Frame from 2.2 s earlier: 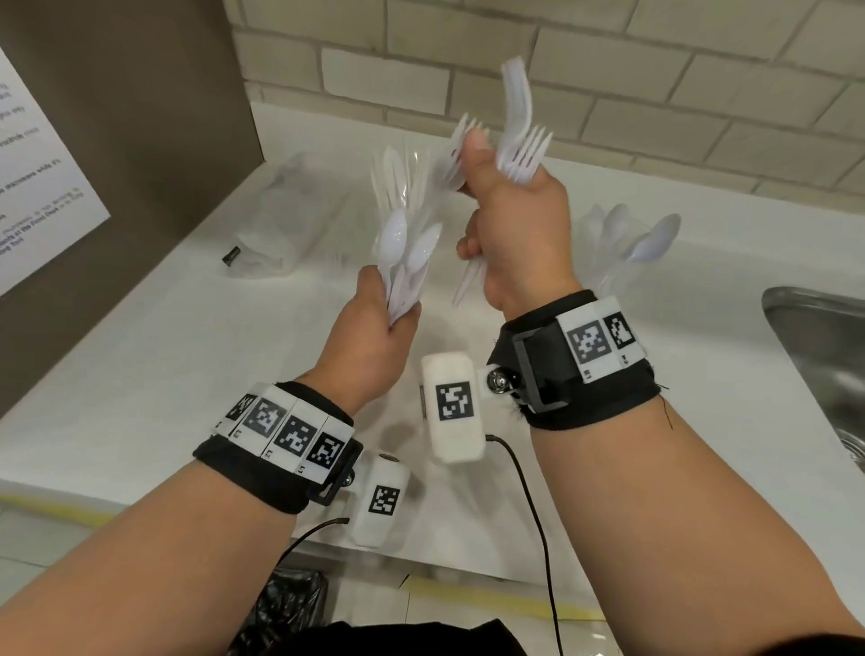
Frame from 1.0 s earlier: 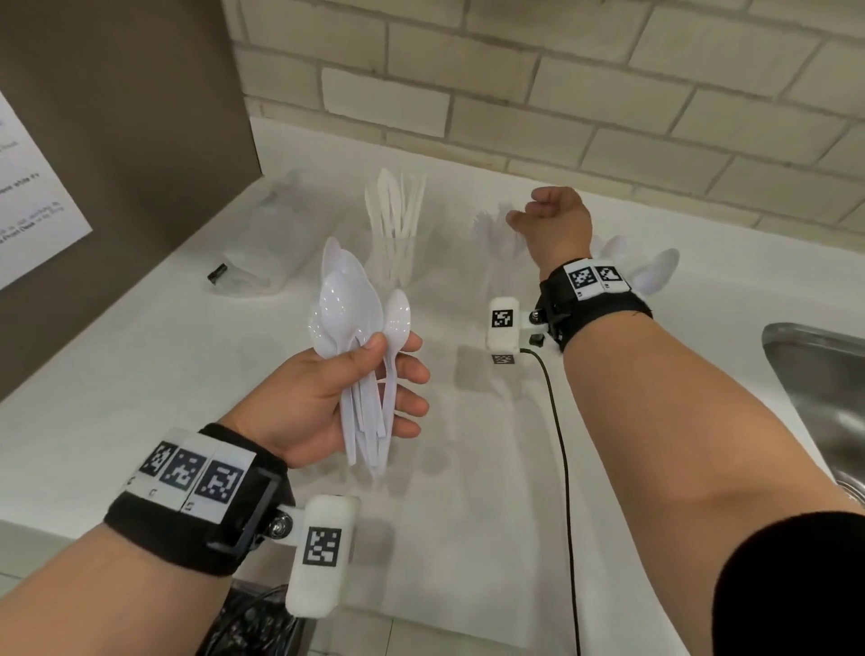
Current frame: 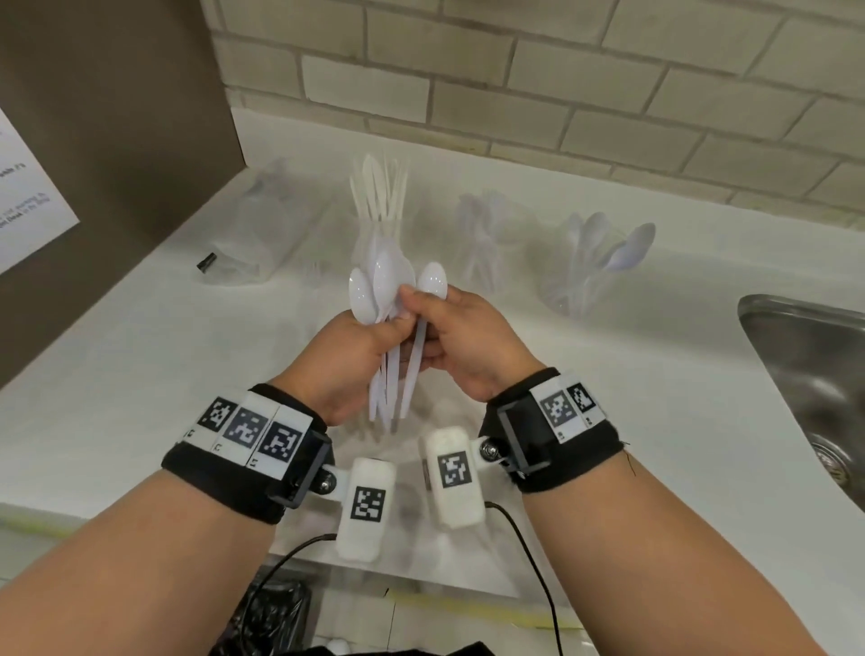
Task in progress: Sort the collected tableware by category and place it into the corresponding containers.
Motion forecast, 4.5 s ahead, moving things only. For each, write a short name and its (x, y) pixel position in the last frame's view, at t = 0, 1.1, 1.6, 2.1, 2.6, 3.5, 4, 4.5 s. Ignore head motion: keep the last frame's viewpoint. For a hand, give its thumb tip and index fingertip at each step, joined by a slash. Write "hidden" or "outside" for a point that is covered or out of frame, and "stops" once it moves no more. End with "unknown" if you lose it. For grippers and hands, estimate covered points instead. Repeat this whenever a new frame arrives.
bunch of white plastic spoons: (392, 325) (427, 328) (443, 333) hidden hidden (587, 254) (587, 254) hidden
left hand: (410, 309)/(436, 309) (385, 264)/(445, 286) (431, 315)/(459, 324) unknown
right hand: (402, 292)/(388, 308) (412, 308)/(399, 308) (415, 329)/(409, 342) unknown

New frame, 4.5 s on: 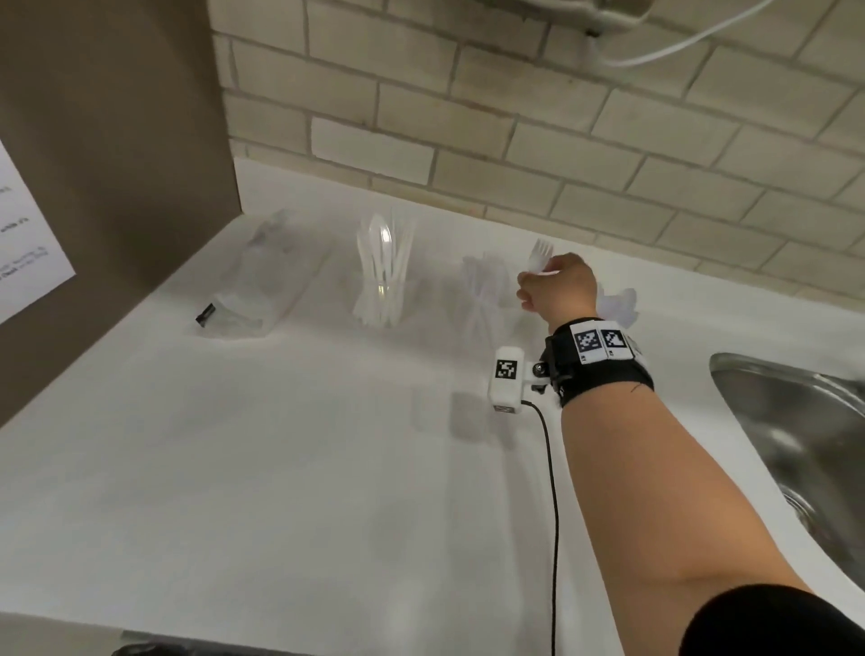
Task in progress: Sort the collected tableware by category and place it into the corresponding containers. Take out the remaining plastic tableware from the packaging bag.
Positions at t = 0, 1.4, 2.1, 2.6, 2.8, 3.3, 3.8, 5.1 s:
clear zip bag with black seal: (257, 284) hidden (406, 468) (450, 414) (452, 419) (439, 365) (437, 363) (474, 391)

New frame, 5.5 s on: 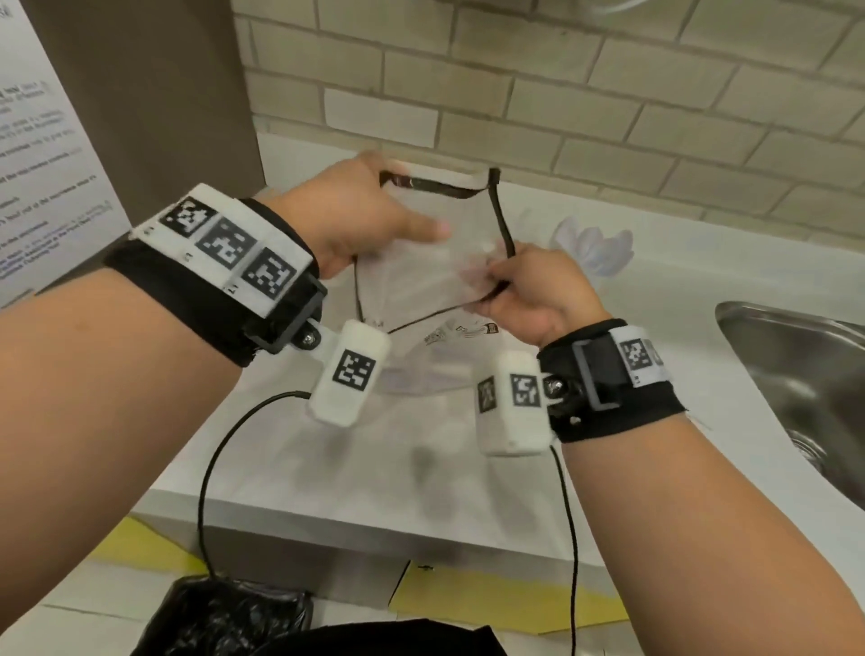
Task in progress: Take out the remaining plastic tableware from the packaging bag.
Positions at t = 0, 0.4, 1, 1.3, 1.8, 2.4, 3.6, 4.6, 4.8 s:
clear zip bag with black seal: (432, 291) (424, 305) (390, 338) (375, 355) (337, 343) (300, 384) (288, 364) (305, 360) (308, 357)
left hand: (447, 212)/(428, 196) (385, 226)/(412, 214) (372, 313)/(381, 272) (362, 308)/(366, 275) (285, 324)/(291, 308) (272, 405)/(294, 339) (313, 385)/(319, 351) (323, 363)/(321, 353) (306, 351)/(306, 352)
right hand: (488, 277)/(471, 244) (464, 292)/(454, 282) (429, 297)/(385, 264) (435, 351)/(372, 266) (372, 362)/(370, 293) (345, 359)/(332, 358) (336, 402)/(326, 328) (358, 369)/(325, 355) (350, 368)/(349, 347)

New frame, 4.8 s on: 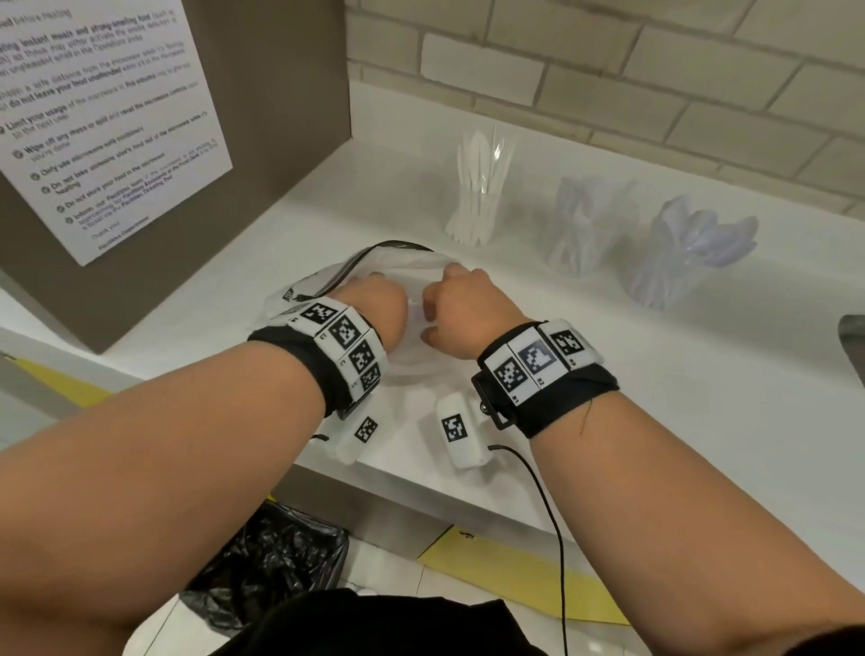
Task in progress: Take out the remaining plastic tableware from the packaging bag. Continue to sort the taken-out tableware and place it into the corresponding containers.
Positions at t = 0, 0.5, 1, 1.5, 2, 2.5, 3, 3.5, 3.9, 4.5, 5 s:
clear zip bag with black seal: (385, 314) (385, 305) (357, 318) (292, 275) stops
bundle of white plastic cutlery with spoons: hidden (408, 291) (311, 199) (304, 194) (408, 216) (478, 308) (491, 316) (452, 298) (440, 280) (422, 273) (398, 260)
bunch of white plastic knives: hidden hidden hidden hidden hidden hidden hidden (466, 318) (478, 314) (482, 309) (552, 154)
left hand: (383, 308)/(381, 309) (389, 316)/(377, 309) (342, 168)/(348, 178) (315, 138)/(321, 141) (451, 217)/(454, 239) (520, 348)/(485, 360) (505, 361)/(514, 344) (508, 324)/(496, 332) (485, 288)/(506, 316) (470, 288)/(482, 292) (439, 272)/(448, 292)
right hand: (424, 330)/(424, 310) (431, 338)/(433, 301) (379, 347)/(393, 310) (445, 211)/(399, 248) (437, 267)/(403, 282) (445, 275)/(439, 244) (474, 283)/(473, 269) (461, 271)/(468, 278) (481, 268)/(469, 279) (480, 264)/(469, 261) (556, 121)/(555, 112)

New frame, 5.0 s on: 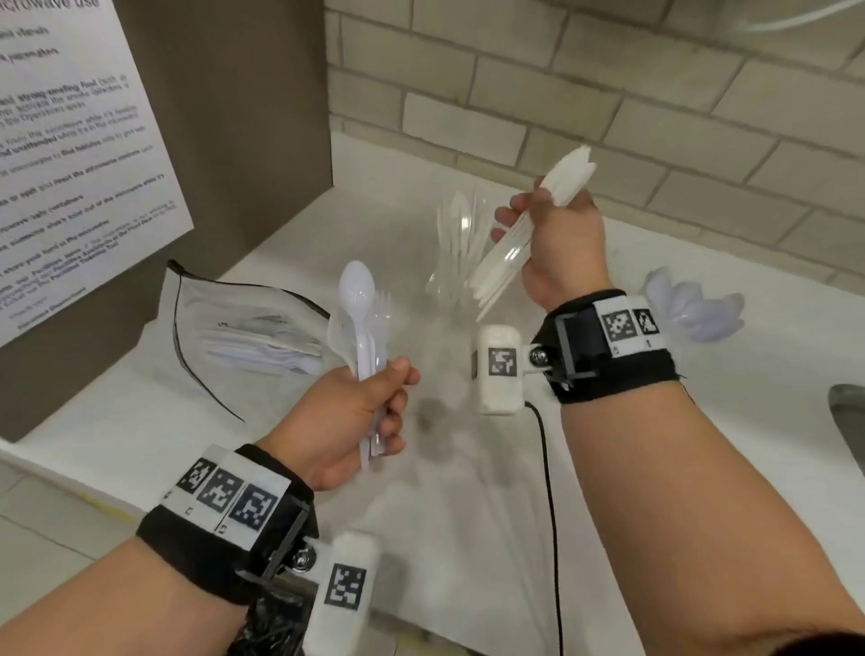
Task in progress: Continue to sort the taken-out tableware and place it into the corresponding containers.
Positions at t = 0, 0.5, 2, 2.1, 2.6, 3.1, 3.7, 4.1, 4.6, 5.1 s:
bundle of white plastic cutlery with spoons: (362, 345) (351, 329) (405, 334) (418, 335) (471, 353) (465, 361) (463, 352) (451, 329) (454, 329) (492, 336)
bunch of white plastic knives: (531, 233) (493, 173) (451, 244) stops
small bunch of white plastic forks: hidden hidden hidden hidden hidden (493, 353) (499, 352) (514, 324) (498, 324) (524, 319)
left hand: (408, 359)/(417, 380) (384, 332)/(387, 359) (409, 315)/(434, 345) (413, 308)/(449, 340) (485, 342)/(504, 358) (482, 351)/(513, 367) (478, 355)/(498, 356) (464, 345)/(451, 340) (474, 375)/(468, 341) (511, 397)/(514, 347)
right hand: (535, 200)/(534, 191) (497, 157)/(495, 147) (477, 213)/(467, 205) (482, 232)/(467, 249) (495, 309)/(490, 332) (497, 331)/(475, 343) (521, 321)/(488, 339) (514, 289)/(492, 314) (460, 329)/(454, 334) (493, 327)/(485, 327)

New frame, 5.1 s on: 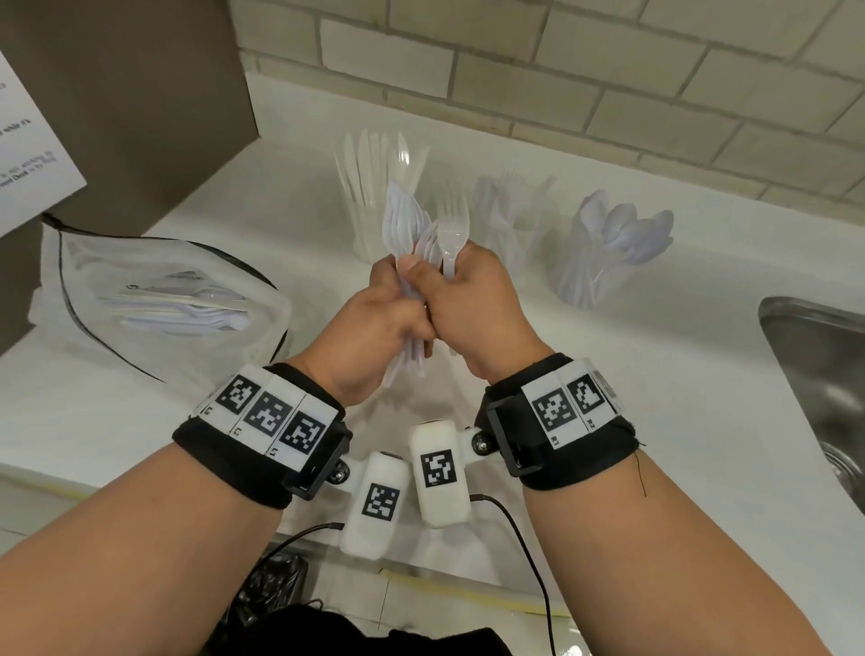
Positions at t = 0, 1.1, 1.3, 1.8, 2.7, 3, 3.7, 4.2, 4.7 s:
clear zip bag with black seal: (162, 307) (162, 307) (162, 307) (162, 307) (162, 307) (162, 307) (195, 307) (303, 302) (311, 305)
bundle of white plastic cutlery with spoons: (404, 264) (375, 213) (387, 209) (432, 235) (693, 162) (600, 234) stops
small bunch of white plastic forks: (449, 250) (584, 109) (549, 170) (505, 221) stops
bundle of mixed white plastic cutlery: (182, 306) (182, 306) (182, 306) (182, 306) hidden hidden hidden (331, 308) (346, 309)
left hand: (429, 324)/(435, 277) (387, 193)/(412, 209) (392, 192)/(417, 204) (442, 214)/(463, 231) (467, 263)/(472, 263) (368, 256)/(363, 260) (276, 335)/(277, 279) (321, 331)/(321, 261) (327, 323)/(325, 296)
right hand: (409, 257)/(404, 260) (560, 119)/(563, 100) (529, 166)/(531, 152) (546, 147)/(547, 128) (688, 147)/(727, 107) (630, 209)/(619, 193) (300, 269)/(276, 275) (342, 330)/(346, 270) (365, 331)/(349, 271)

